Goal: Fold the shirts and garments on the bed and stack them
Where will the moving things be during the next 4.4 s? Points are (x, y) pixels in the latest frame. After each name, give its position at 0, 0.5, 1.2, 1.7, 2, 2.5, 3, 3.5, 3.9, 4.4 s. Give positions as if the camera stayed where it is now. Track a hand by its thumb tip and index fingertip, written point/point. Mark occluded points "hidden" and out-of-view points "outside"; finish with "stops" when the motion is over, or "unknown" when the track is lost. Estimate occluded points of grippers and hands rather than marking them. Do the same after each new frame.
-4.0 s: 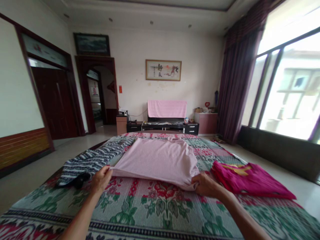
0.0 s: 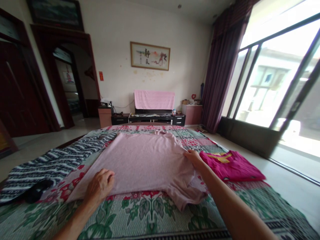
light pink T-shirt: (142, 162) (143, 162) (143, 162) (145, 160) (144, 160) (145, 160) (145, 151) stops
left hand: (112, 175)/(114, 176) (112, 175)/(114, 175) (112, 175)/(114, 175) (112, 175)/(114, 175) (110, 178)/(113, 177) (75, 193)/(80, 192) (97, 153)/(96, 151) (95, 163)/(94, 166) (96, 163)/(95, 164) (94, 162)/(93, 162)
right hand: (184, 155)/(183, 156) (190, 152)/(187, 154) (181, 158)/(179, 156) (190, 163)/(187, 161) (186, 188)/(183, 185) (189, 191)/(185, 192) (179, 140)/(180, 139) (180, 157)/(181, 157) (177, 161)/(178, 159) (184, 158)/(182, 159)

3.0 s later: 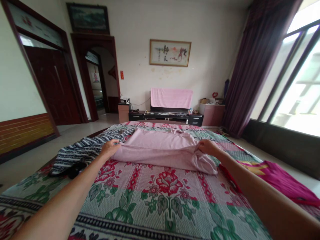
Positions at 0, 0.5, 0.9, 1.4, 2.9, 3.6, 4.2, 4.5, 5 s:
light pink T-shirt: (161, 149) (161, 150) (161, 148) (160, 149) (159, 158) (158, 157) (162, 158) (159, 157) (158, 157)
left hand: (119, 145)/(118, 143) (116, 154)/(116, 157) (118, 154)/(117, 155) (116, 153)/(114, 153) (116, 161)/(118, 159) (114, 153)/(115, 149) (130, 156)/(133, 153) (146, 165)/(147, 167) (146, 165)/(147, 166)
right hand: (199, 142)/(200, 141) (200, 159)/(200, 160) (196, 164)/(197, 162) (204, 162)/(202, 162) (188, 168)/(184, 162) (188, 159)/(185, 159) (205, 158)/(200, 155) (195, 162)/(190, 157) (186, 154)/(183, 152)

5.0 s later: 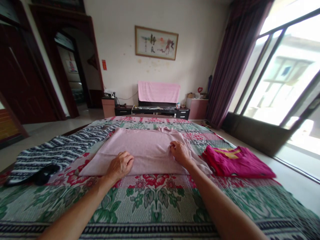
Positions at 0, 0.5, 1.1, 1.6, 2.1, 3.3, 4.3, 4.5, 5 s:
left hand: (132, 160)/(133, 161) (132, 160)/(134, 161) (132, 160)/(134, 161) (161, 154)/(164, 150) (166, 153)/(170, 152) (164, 153)/(166, 148) (163, 152)/(166, 148) (166, 154)/(167, 153) (164, 154)/(163, 155)
right hand: (172, 146)/(170, 144) (190, 149)/(189, 147) (189, 146)/(187, 141) (188, 150)/(188, 149) (187, 152)/(184, 150) (187, 148)/(183, 144) (188, 149)/(185, 145) (180, 149)/(175, 147) (184, 147)/(182, 145)

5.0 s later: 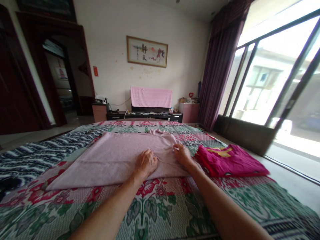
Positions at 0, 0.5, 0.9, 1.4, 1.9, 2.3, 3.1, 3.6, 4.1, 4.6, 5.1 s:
left hand: (155, 157)/(154, 158) (155, 157)/(156, 157) (154, 157)/(154, 160) (156, 157)/(156, 159) (155, 157)/(156, 157) (155, 157)/(157, 156) (111, 164)/(111, 164) (68, 190)/(89, 175) (70, 181)/(86, 176) (78, 172)/(90, 168) (51, 187)/(60, 191)
right hand: (176, 148)/(173, 147) (174, 144)/(174, 147) (175, 144)/(174, 143) (171, 149)/(169, 149) (166, 154)/(165, 154) (173, 158)/(173, 158) (172, 157)/(172, 156) (170, 160)/(168, 160) (172, 173)/(166, 169) (174, 164)/(167, 164) (179, 172)/(175, 178)

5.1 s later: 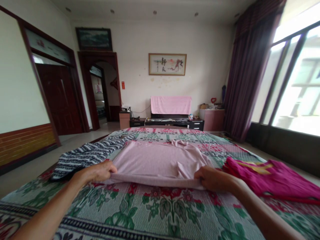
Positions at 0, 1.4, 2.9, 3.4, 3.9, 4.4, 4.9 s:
light pink T-shirt: (160, 164) (159, 181) (159, 180) (162, 186) (159, 185) (156, 186) (156, 186)
left hand: (106, 177)/(110, 181) (122, 153)/(120, 148) (126, 146)/(125, 145) (129, 152)/(125, 155) (124, 156)/(127, 152) (116, 156)/(120, 151) (116, 157)/(119, 156)
right hand: (206, 182)/(202, 188) (195, 160)/(194, 159) (188, 143)/(190, 143) (198, 155)/(200, 159) (190, 164)/(187, 165) (193, 157)/(192, 158) unknown

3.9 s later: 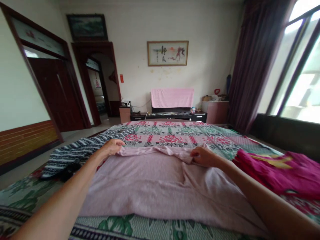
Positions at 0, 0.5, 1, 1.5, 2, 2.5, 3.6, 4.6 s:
left hand: (122, 151)/(125, 147) (114, 151)/(118, 146) (114, 153)/(116, 151) (118, 156)/(120, 156) (133, 153)/(134, 153) (201, 171)/(197, 161) (186, 151)/(180, 158) (181, 151)/(183, 154)
right hand: (195, 158)/(191, 159) (199, 150)/(197, 152) unknown

